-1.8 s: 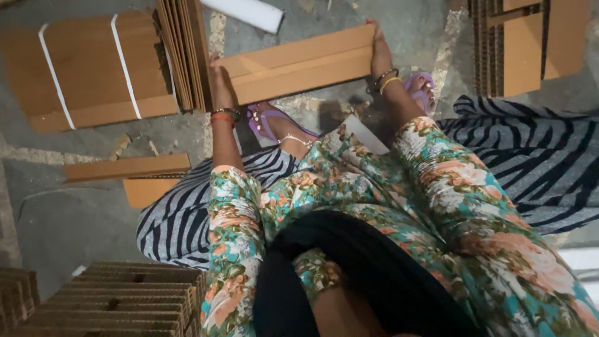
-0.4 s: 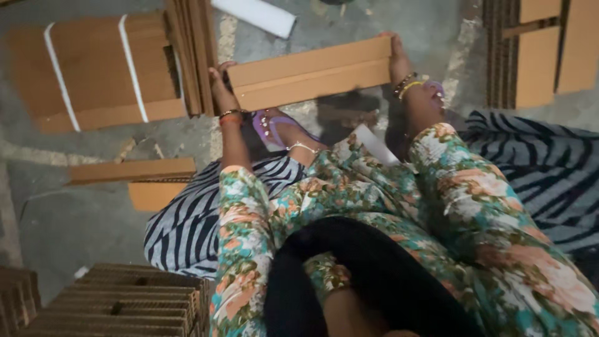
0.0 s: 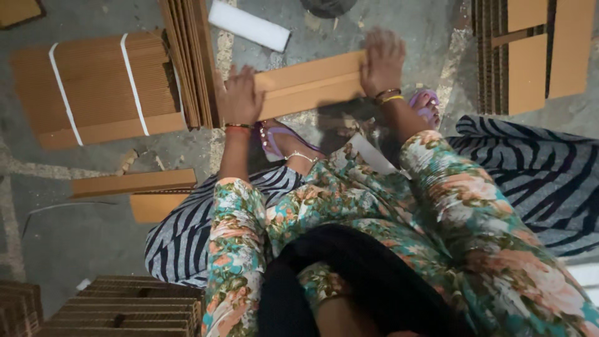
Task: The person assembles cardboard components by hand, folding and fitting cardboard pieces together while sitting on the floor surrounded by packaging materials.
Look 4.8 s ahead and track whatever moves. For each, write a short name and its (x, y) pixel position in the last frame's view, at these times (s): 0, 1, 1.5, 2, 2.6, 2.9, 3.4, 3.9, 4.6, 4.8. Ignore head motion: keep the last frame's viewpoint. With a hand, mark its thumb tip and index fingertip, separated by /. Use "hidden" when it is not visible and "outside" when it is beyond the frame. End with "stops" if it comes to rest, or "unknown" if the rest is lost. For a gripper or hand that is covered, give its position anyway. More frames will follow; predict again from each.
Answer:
long folded cardboard piece with honeycomb inserts: (311, 84) (308, 97) (310, 94) (310, 94) (311, 95) (308, 99) (310, 97) (314, 101) (310, 95) (308, 99)
left hand: (263, 89)/(247, 65) (309, 111)/(297, 73) (282, 122)/(265, 71) (280, 123)/(265, 76) (280, 125)/(270, 79) (278, 131)/(266, 83) (298, 123)/(284, 76) (298, 126)/(287, 81) (278, 124)/(259, 78) (278, 126)/(262, 82)
right hand: (359, 63)/(368, 36) (315, 107)/(308, 70) (346, 114)/(345, 65) (347, 104)/(343, 64) (349, 113)/(349, 67) (344, 115)/(340, 69) (304, 120)/(296, 77) (308, 124)/(300, 81) (349, 93)/(338, 60) (349, 117)/(348, 69)

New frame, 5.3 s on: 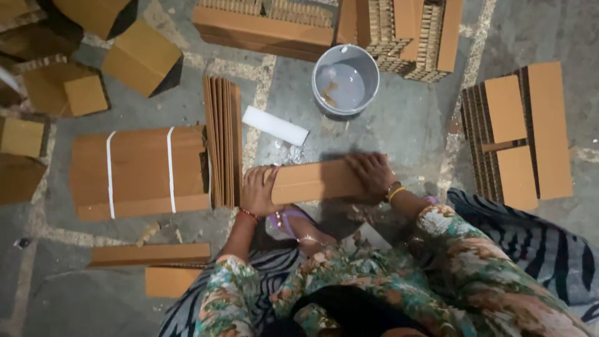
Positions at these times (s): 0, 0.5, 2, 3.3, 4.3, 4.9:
left hand: (288, 201)/(277, 166) (296, 197)/(286, 159) (288, 202)/(271, 166) (298, 199)/(282, 164) (300, 197)/(293, 161) (295, 202)/(277, 164)
right hand: (349, 201)/(350, 156) (342, 196)/(338, 156) (348, 195)/(343, 155) (341, 198)/(341, 155) (312, 192)/(308, 161) (353, 195)/(353, 154)

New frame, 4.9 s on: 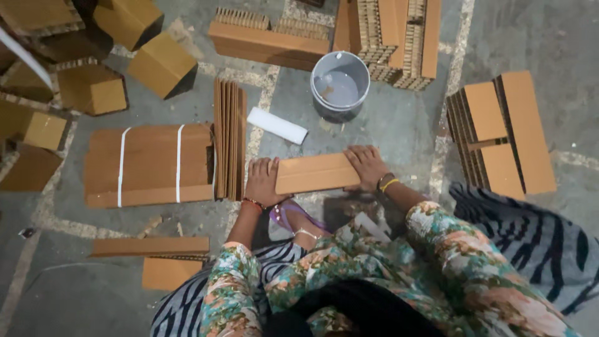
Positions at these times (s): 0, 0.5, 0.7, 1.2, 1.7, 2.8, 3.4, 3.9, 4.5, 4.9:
left hand: (291, 194)/(275, 157) (290, 192)/(276, 157) (287, 191)/(275, 157) (289, 192)/(276, 155) (304, 185)/(294, 150) (283, 188)/(268, 148) (284, 196)/(271, 160) (289, 194)/(277, 158) (292, 195)/(286, 157) (290, 194)/(288, 157)
right hand: (347, 189)/(347, 150) (349, 188)/(347, 151) (351, 180)/(347, 150) (339, 187)/(339, 146) (304, 185)/(303, 150) (343, 181)/(342, 140) (347, 189)/(345, 152) (344, 180)/(344, 147) (299, 192)/(294, 158) (303, 198)/(296, 159)

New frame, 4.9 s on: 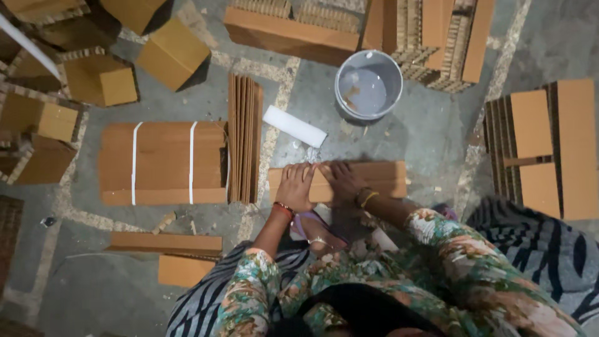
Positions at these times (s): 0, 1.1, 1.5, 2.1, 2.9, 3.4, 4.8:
long folded cardboard piece with honeycomb inserts: (337, 183) (339, 169) (338, 176) (337, 171) (340, 181) (338, 179) (335, 171)
left hand: (315, 198)/(314, 162) (315, 187)/(310, 150) (312, 196)/(310, 157) (312, 194)/(306, 155) (320, 203)/(317, 163) (320, 196)/(313, 157) (306, 189)/(295, 156)
right hand: (327, 203)/(321, 163) (366, 176)/(361, 146) (359, 197)/(361, 153) (353, 191)/(353, 151) (330, 203)/(323, 163) (322, 201)/(320, 161) (371, 185)/(372, 150)

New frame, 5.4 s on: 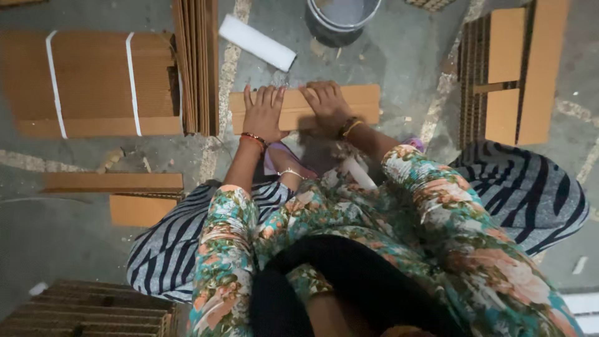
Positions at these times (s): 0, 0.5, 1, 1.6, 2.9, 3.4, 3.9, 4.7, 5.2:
long folded cardboard piece with honeycomb inserts: (305, 109) (306, 124) (301, 115) (303, 126) (304, 119) (304, 108) (308, 103) stops
left hand: (288, 132)/(281, 88) (291, 142)/(283, 105) (272, 139)/(255, 95) (272, 148)/(256, 109) (226, 102)/(226, 103) (229, 83)/(225, 79) (245, 93)/(230, 90) (245, 102)/(239, 90) (286, 97)/(271, 85)
right hand: (303, 128)/(304, 87) (309, 140)/(304, 105) (328, 136)/(329, 93) (349, 142)/(348, 104) (387, 84)/(370, 94) (377, 79)/(367, 87) (375, 64)/(380, 69) (373, 75)/(377, 79) (311, 91)/(316, 75)

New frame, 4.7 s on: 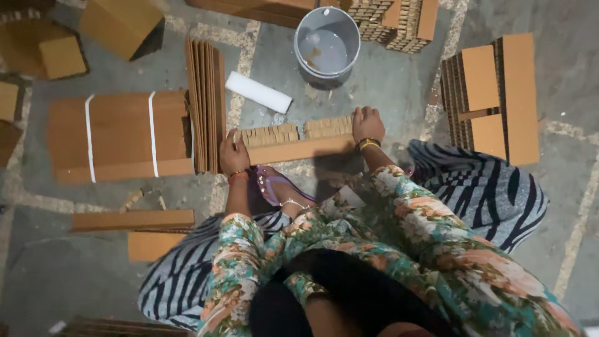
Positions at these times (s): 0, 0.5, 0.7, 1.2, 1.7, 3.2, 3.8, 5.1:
long folded cardboard piece with honeycomb inserts: (299, 140) (301, 140) (299, 141) (298, 141) (289, 135) (296, 143) (297, 144) (292, 142)
left hand: (240, 140)/(235, 131) (277, 134)/(263, 124) (275, 129)/(264, 128) (272, 131)/(265, 128) (254, 126)/(239, 118) (281, 127)/(277, 127) (283, 127)/(278, 126) (240, 127)/(236, 130)
right hand: (357, 109)/(362, 113) (300, 127)/(304, 113) (284, 126)/(289, 121) (283, 128)/(289, 125) (301, 125)/(302, 108) (282, 132)/(285, 123) (284, 131)/(288, 130) (334, 114)/(339, 118)

